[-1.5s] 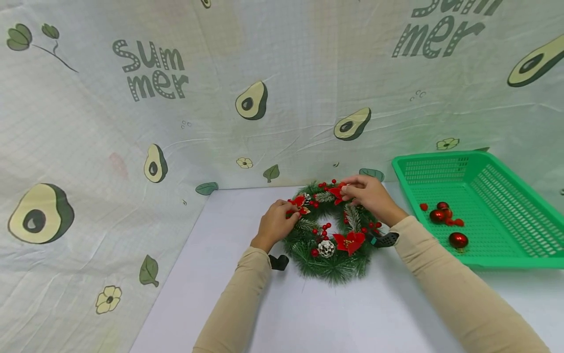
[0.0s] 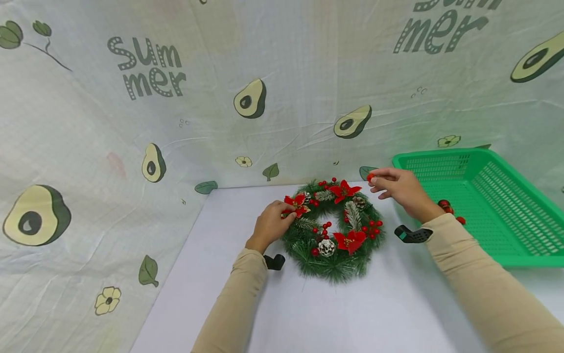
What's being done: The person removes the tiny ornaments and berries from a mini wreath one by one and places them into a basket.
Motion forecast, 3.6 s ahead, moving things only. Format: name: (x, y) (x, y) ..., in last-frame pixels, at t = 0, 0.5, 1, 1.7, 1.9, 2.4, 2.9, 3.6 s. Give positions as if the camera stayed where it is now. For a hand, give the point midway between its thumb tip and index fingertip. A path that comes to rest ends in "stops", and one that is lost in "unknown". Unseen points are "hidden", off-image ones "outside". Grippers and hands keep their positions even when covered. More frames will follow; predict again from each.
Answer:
small red berry ornament: (371, 177) (385, 178) (401, 178) (420, 178) (427, 180) (449, 186) (461, 197) (454, 216)
right hand: (375, 177) (388, 177) (407, 176) (428, 178) (435, 180) (456, 186) (470, 195) unknown

